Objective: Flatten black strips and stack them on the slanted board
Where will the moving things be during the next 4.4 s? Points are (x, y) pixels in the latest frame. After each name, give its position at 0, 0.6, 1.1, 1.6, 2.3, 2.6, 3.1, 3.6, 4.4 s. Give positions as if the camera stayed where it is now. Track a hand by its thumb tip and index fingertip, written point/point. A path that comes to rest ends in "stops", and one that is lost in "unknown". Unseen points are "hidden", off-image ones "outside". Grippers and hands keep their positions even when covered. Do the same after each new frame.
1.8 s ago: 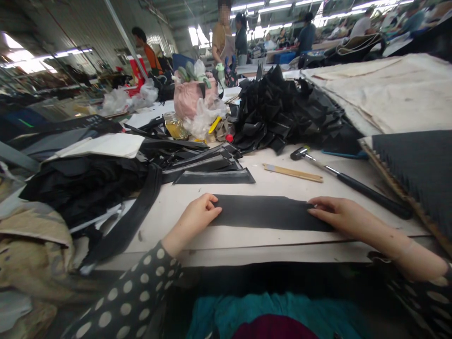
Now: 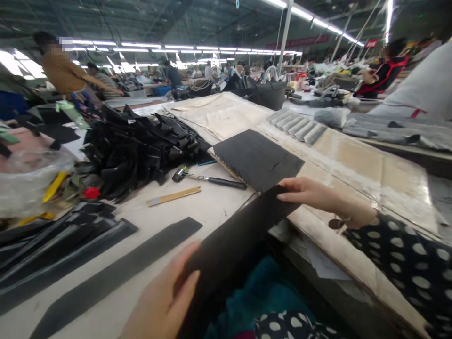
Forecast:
black strip: (237, 240) (297, 189) (291, 186) (292, 186) (287, 189) (292, 185) stops
black strip: (120, 271) (120, 271) (120, 271) (120, 271) (120, 271) (120, 271) (175, 244) (183, 240) (182, 242)
left hand: (212, 269)/(218, 244) (288, 203)/(290, 202) (283, 197)/(285, 197) (279, 204)/(283, 202) (268, 237)/(282, 221) (145, 286)/(156, 272) (59, 316)/(58, 314) (73, 311)/(72, 310) (39, 333)/(49, 331)
right hand: (280, 198)/(273, 197) (311, 163)/(308, 160) (302, 163)/(300, 159) (302, 163)/(303, 158) (298, 174)/(299, 165) (276, 167)/(273, 156) (175, 236)/(179, 236) (179, 239)/(179, 238) (178, 235)/(185, 232)

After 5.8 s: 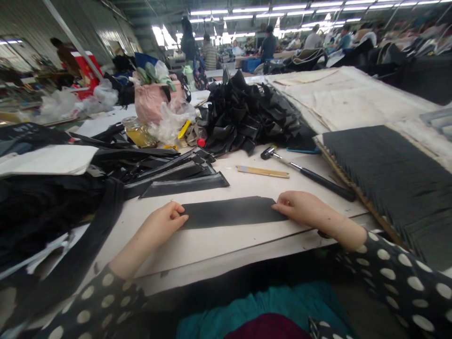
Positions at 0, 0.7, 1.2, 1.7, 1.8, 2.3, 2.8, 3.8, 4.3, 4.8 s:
black strip: (229, 212) (226, 209) (296, 240) (415, 256) (408, 245) (394, 241) (391, 239) (357, 142) stops
large cardboard board: (399, 184) (399, 184) (399, 184) (399, 184) (399, 184) (399, 184) (399, 184) outside hidden outside
left hand: (188, 217)/(182, 214) (184, 216)/(181, 212) (302, 267)/(304, 243) outside outside outside (435, 290)/(451, 280) outside outside outside
right hand: (274, 206)/(283, 211) (274, 206)/(264, 197) outside/(436, 238) outside outside outside outside unknown

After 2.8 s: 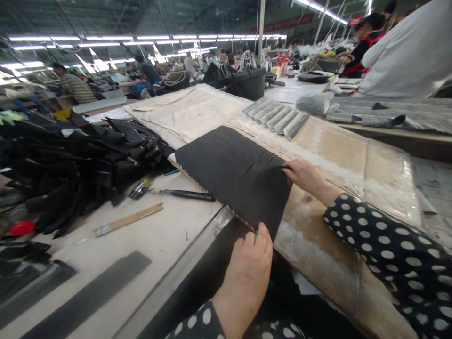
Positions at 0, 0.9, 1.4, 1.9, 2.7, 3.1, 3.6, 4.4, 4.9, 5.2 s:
black strip: (273, 200) (220, 144) stops
black strip: (92, 294) (92, 294) (92, 294) (92, 294) (92, 294) (92, 294) (132, 282) (140, 276) (138, 277) (143, 277)
large cardboard board: (311, 188) (323, 205) (334, 203) (291, 175) (45, 271) stops
left hand: (260, 252)/(269, 232) (284, 270)/(279, 252) (292, 267)/(279, 231) (240, 224)/(238, 197) outside outside outside outside outside outside

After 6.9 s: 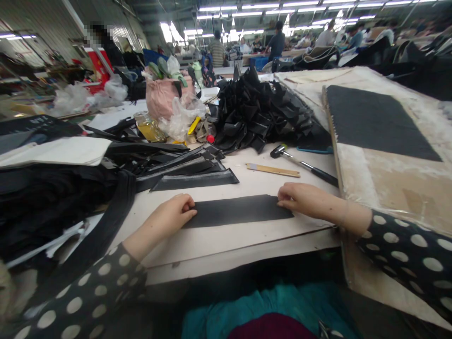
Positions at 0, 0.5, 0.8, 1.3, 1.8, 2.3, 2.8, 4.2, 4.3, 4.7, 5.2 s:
black strip: (237, 210) (236, 211) (237, 210) (233, 215) (235, 215) (234, 214) (233, 213) (284, 196) (322, 182) (422, 161) (398, 149)
left hand: (195, 212)/(192, 211) (195, 213)/(191, 209) (194, 211)/(194, 206) (184, 221)/(186, 217) (191, 213)/(188, 203) stops
right hand: (280, 202)/(283, 204) (279, 202)/(280, 199) (279, 202)/(273, 195) (280, 206)/(277, 206) (278, 207)/(276, 203) (278, 207)/(277, 203) (278, 206)/(280, 197) (349, 190)/(338, 190) (395, 182)/(377, 184) outside (444, 157)/(442, 153)

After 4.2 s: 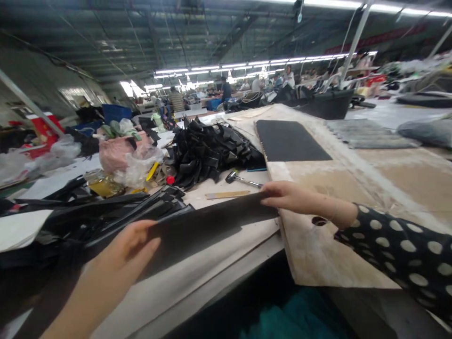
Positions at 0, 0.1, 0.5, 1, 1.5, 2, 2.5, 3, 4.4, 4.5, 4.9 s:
black strip: (210, 224) (246, 201) (318, 161) (310, 154) (311, 154) (309, 154) (312, 152) (300, 161) (230, 190) stops
black strip: (201, 245) (201, 245) (201, 245) (201, 245) (201, 245) (201, 245) (201, 245) (201, 245) (165, 256) (163, 257) (171, 259)
right hand: (263, 203)/(261, 204) (287, 190)/(284, 192) (341, 165)/(338, 162) (332, 158)/(331, 155) (328, 158)/(330, 156) (327, 158)/(328, 157) (326, 158)/(324, 158) (318, 165)/(326, 165) (223, 235)/(217, 228) (221, 234)/(222, 230) (222, 228)/(236, 229)

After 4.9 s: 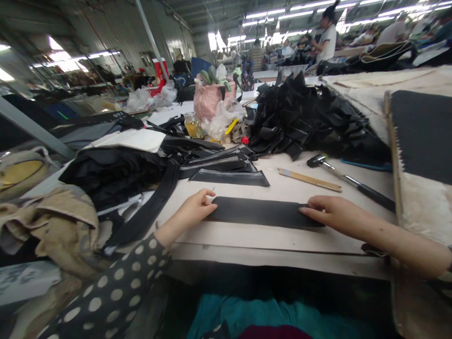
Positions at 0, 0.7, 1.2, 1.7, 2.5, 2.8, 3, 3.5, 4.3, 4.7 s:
right hand: (300, 210)/(314, 218) (299, 212)/(311, 219) (299, 211)/(314, 219) (302, 212)/(307, 208) (303, 214)/(302, 208) (303, 213)/(302, 210) (301, 211)/(299, 208) (299, 209)/(299, 211) (303, 212)/(300, 205) (304, 213)/(300, 212)

